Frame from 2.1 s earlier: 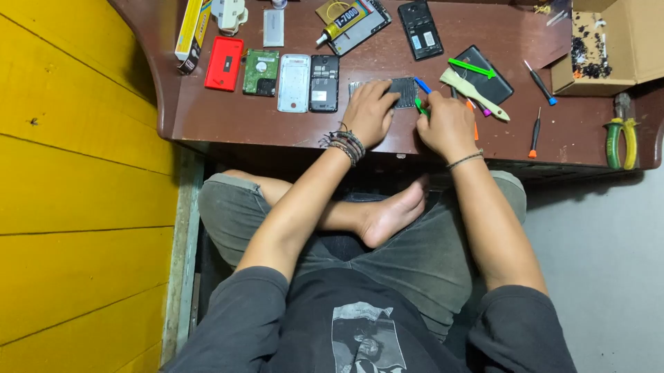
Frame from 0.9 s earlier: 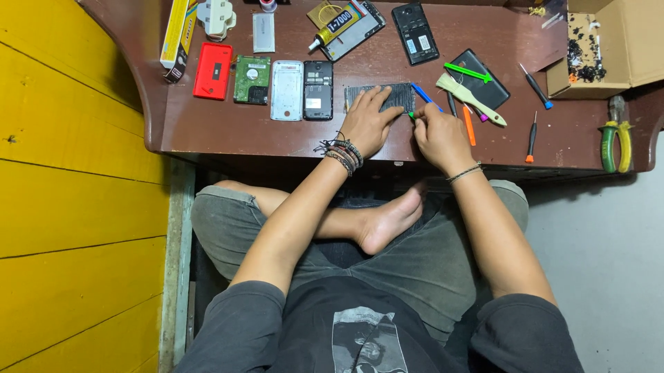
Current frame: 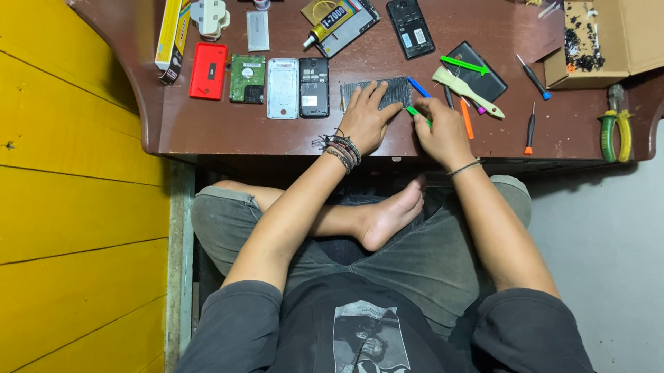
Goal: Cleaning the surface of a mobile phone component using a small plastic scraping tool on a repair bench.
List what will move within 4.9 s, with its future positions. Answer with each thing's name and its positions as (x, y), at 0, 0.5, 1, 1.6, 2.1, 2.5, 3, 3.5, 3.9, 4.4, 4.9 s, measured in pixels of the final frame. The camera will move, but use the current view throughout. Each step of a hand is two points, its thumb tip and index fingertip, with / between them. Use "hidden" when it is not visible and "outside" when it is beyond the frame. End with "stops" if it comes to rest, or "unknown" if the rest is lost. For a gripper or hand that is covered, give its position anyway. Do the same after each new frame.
right hand: (417, 117)/(416, 104) (416, 117)/(414, 108) (414, 120)/(415, 119) (415, 120)/(416, 114) stops

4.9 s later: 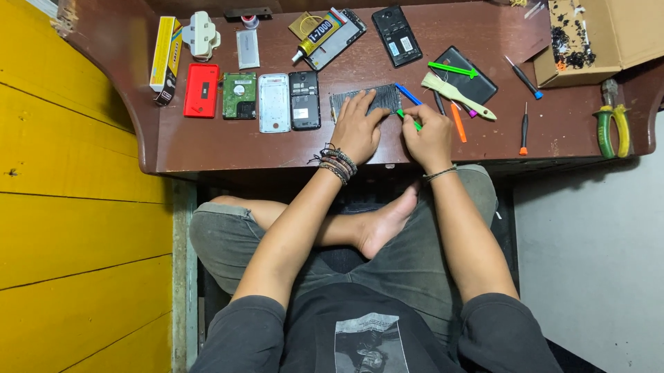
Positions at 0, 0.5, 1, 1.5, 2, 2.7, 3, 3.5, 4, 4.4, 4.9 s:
left hand: (376, 125)/(387, 111) (376, 125)/(385, 114) (376, 126)/(385, 116) (376, 127)/(386, 115) (377, 126)/(387, 115) (376, 124)/(383, 114) (376, 123)/(383, 113) (375, 123)/(382, 114) (377, 125)/(384, 114) (375, 128)/(377, 114) (374, 127)/(374, 117)

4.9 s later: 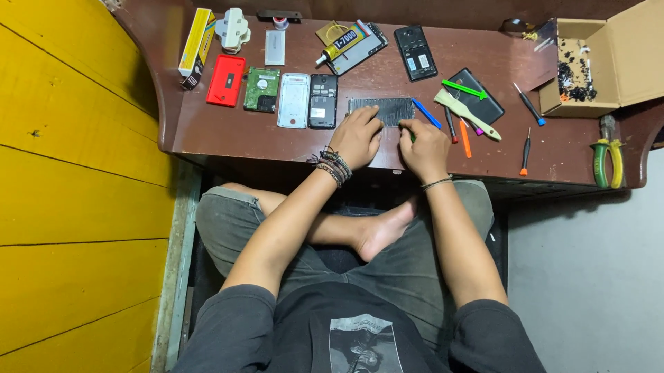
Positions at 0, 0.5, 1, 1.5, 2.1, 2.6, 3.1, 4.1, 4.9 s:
right hand: (406, 133)/(402, 125) (403, 132)/(401, 124) (393, 132)/(391, 124) (388, 132)/(387, 123) (398, 135)/(397, 127) (396, 131)/(394, 124) (394, 134)/(393, 128) (393, 130)/(392, 124) (404, 130)/(402, 120)

